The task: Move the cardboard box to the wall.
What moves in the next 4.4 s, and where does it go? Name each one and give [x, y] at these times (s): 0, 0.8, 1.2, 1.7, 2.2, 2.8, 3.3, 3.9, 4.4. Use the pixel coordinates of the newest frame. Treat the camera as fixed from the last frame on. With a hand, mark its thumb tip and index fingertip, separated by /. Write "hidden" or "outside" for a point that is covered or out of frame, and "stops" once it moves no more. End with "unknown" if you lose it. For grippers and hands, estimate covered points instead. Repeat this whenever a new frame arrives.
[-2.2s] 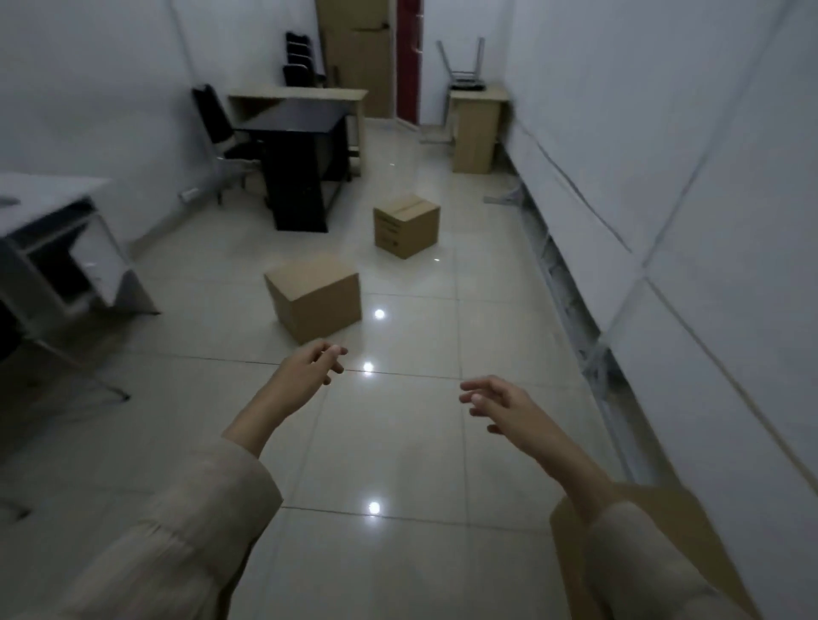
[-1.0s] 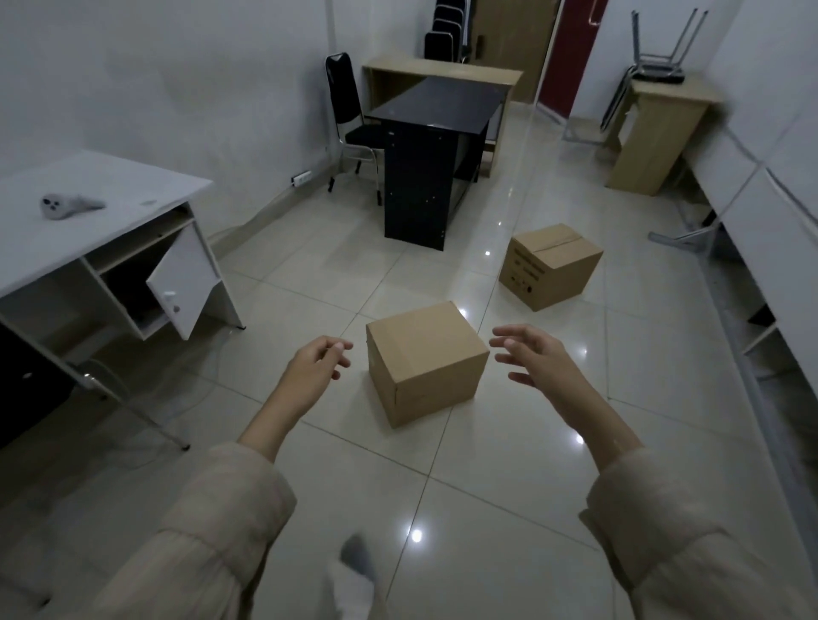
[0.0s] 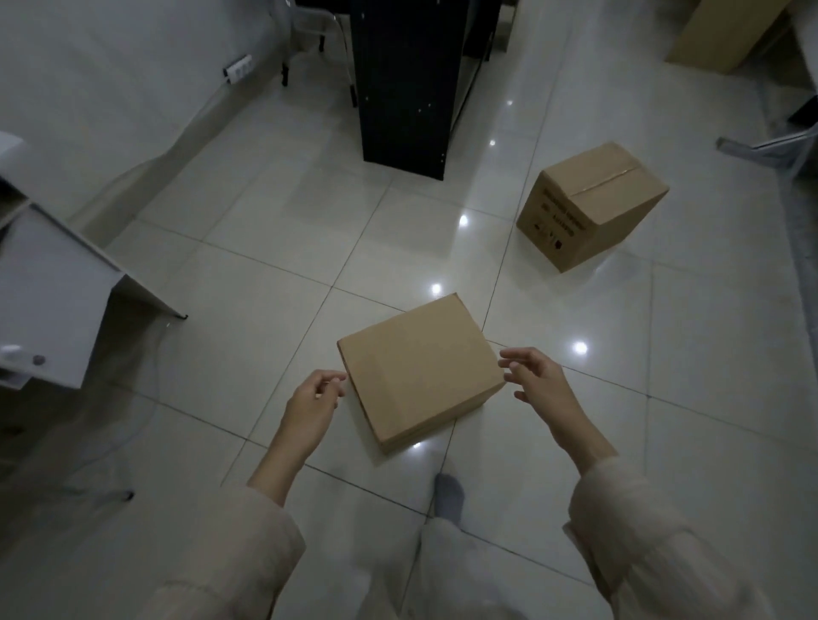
plain cardboard box: [421, 368] [417, 368] [420, 368] [508, 336] outside hidden hidden hidden outside
left hand: [335, 379]/[347, 376] [384, 382]/[349, 383] [392, 373]/[354, 372] [457, 302]/[428, 282] [776, 439]/[749, 355] unknown
right hand: [513, 366]/[499, 357] [467, 361]/[483, 345] [476, 351]/[494, 343] [600, 365]/[623, 366] outside unknown

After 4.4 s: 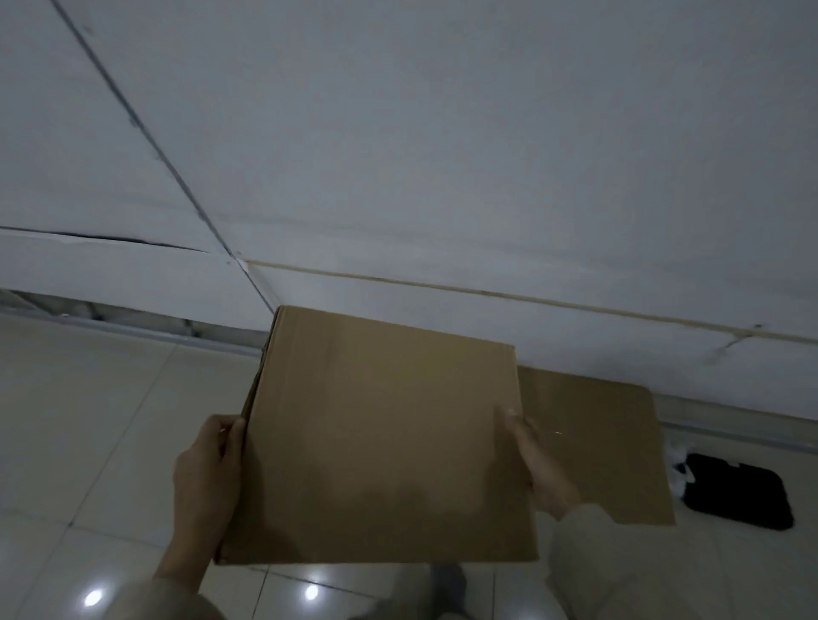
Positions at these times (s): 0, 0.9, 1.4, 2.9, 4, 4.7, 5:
plain cardboard box: [383, 441] [406, 448] [406, 453] [388, 425] stops
left hand: [233, 422]/[241, 423] [316, 421]/[334, 431] [333, 403]/[330, 411] outside unknown
right hand: [503, 407]/[495, 412] [487, 444]/[474, 442] [448, 414]/[463, 422] [146, 369]/[117, 365] unknown

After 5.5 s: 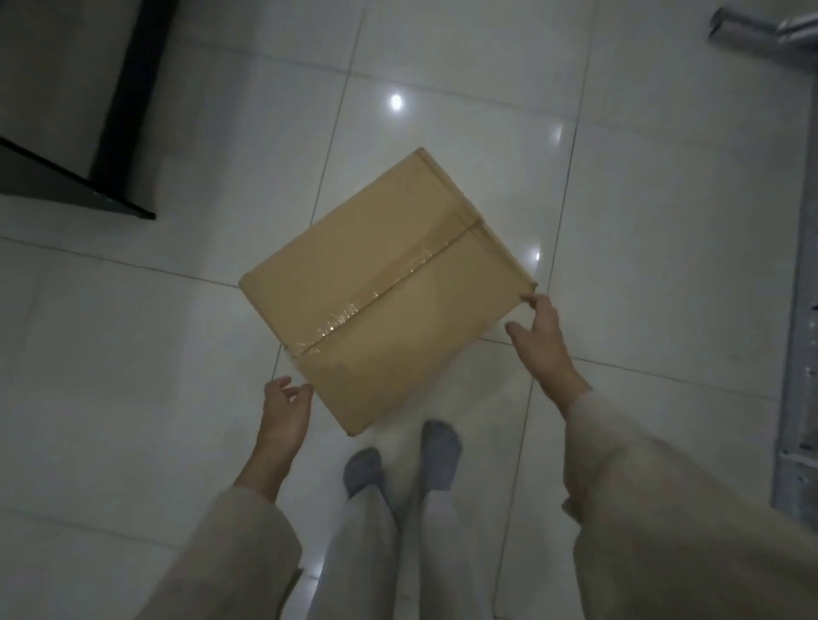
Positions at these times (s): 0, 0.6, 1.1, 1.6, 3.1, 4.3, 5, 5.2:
taped cardboard box: [386, 289] [371, 305] [478, 374] [581, 591] outside outside stops
left hand: [306, 375]/[292, 371] [326, 321]/[288, 343] [454, 335]/[416, 304] outside outside outside outside outside
right hand: [509, 317]/[520, 293] [504, 281]/[508, 276] [611, 460]/[618, 457] outside outside outside outside outside

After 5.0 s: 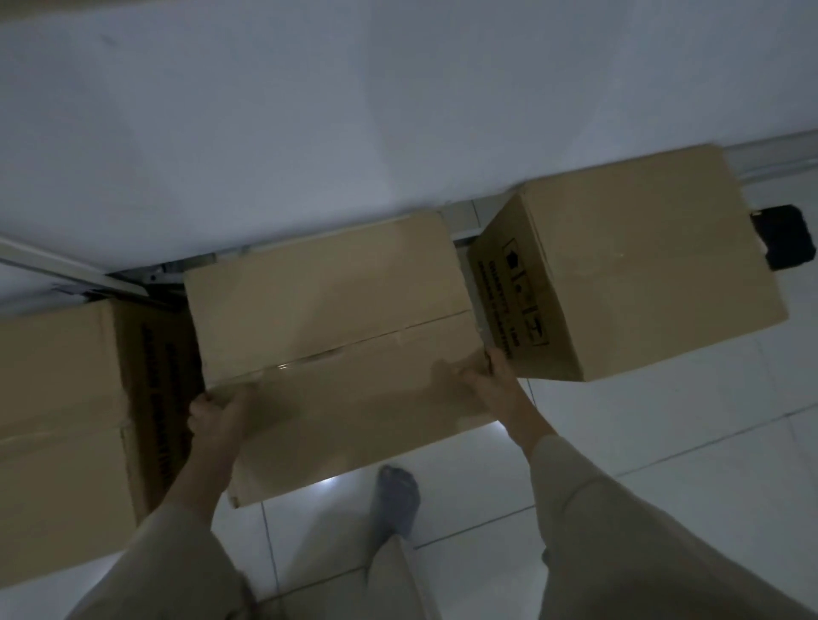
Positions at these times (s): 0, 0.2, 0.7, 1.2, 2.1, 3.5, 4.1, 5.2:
plain cardboard box: [343, 358] [338, 353] [389, 359] [655, 209] [694, 163] [702, 192] [659, 182] [643, 197]
left hand: [244, 389]/[198, 398] [249, 406]/[191, 406] outside/[32, 559] outside outside/[766, 294] [611, 387]/[604, 405] [607, 344]/[598, 335] outside
right hand: [459, 374]/[473, 349] [473, 374]/[487, 347] [781, 498]/[772, 421] outside outside outside/[746, 354] outside/[741, 322] [37, 506]/[70, 479]

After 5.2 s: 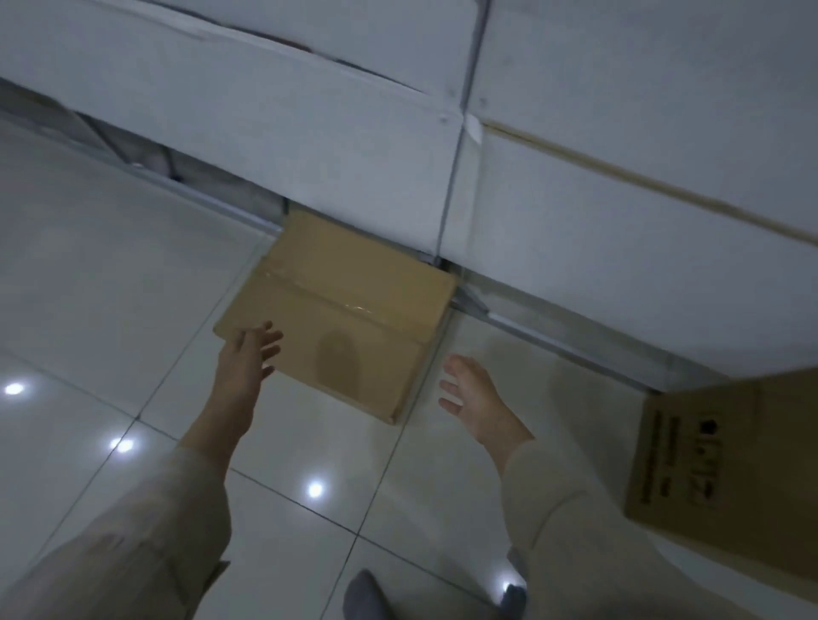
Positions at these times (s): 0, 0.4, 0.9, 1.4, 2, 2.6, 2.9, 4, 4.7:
taped cardboard box: [339, 314] [339, 314] [359, 338] [368, 360] [617, 265] outside outside outside outside
left hand: [262, 326]/[276, 320] [282, 324]/[266, 312] [274, 317]/[226, 305] [247, 297]/[219, 299] unknown
right hand: [446, 359]/[442, 357] [405, 345]/[425, 335] [400, 345]/[418, 352] [428, 325]/[458, 317] unknown

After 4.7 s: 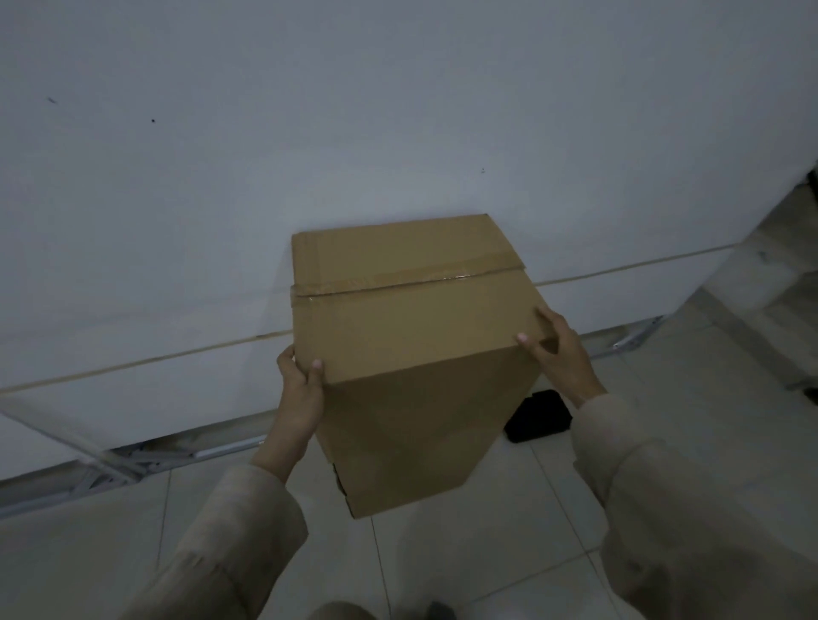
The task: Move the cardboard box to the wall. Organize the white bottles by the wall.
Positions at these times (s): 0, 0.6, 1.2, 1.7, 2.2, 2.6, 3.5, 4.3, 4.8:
taped cardboard box: [415, 332] [414, 328] [287, 346] [287, 346] [287, 346] hidden hidden hidden hidden
white pump bottle: hidden hidden [488, 430] [488, 430] [488, 430] [486, 435] [461, 454] [460, 442] [459, 436]
white pump bottle: hidden hidden [486, 405] [486, 405] [486, 405] [483, 409] [460, 407] stops
left hand: [314, 353]/[295, 342] [307, 351]/[284, 343] [573, 385]/[584, 374] [558, 398]/[564, 393] [507, 423]/[488, 420] [499, 430]/[472, 432] [481, 449]/[458, 464] [476, 442]/[458, 451] [474, 437]/[455, 448]
right hand: [514, 334]/[535, 309] [514, 345]/[526, 299] [655, 348]/[639, 345] [624, 379]/[613, 379] [527, 407]/[520, 403] [487, 419]/[478, 399] [465, 420]/[460, 409] [469, 430]/[468, 422] [474, 432]/[465, 427]

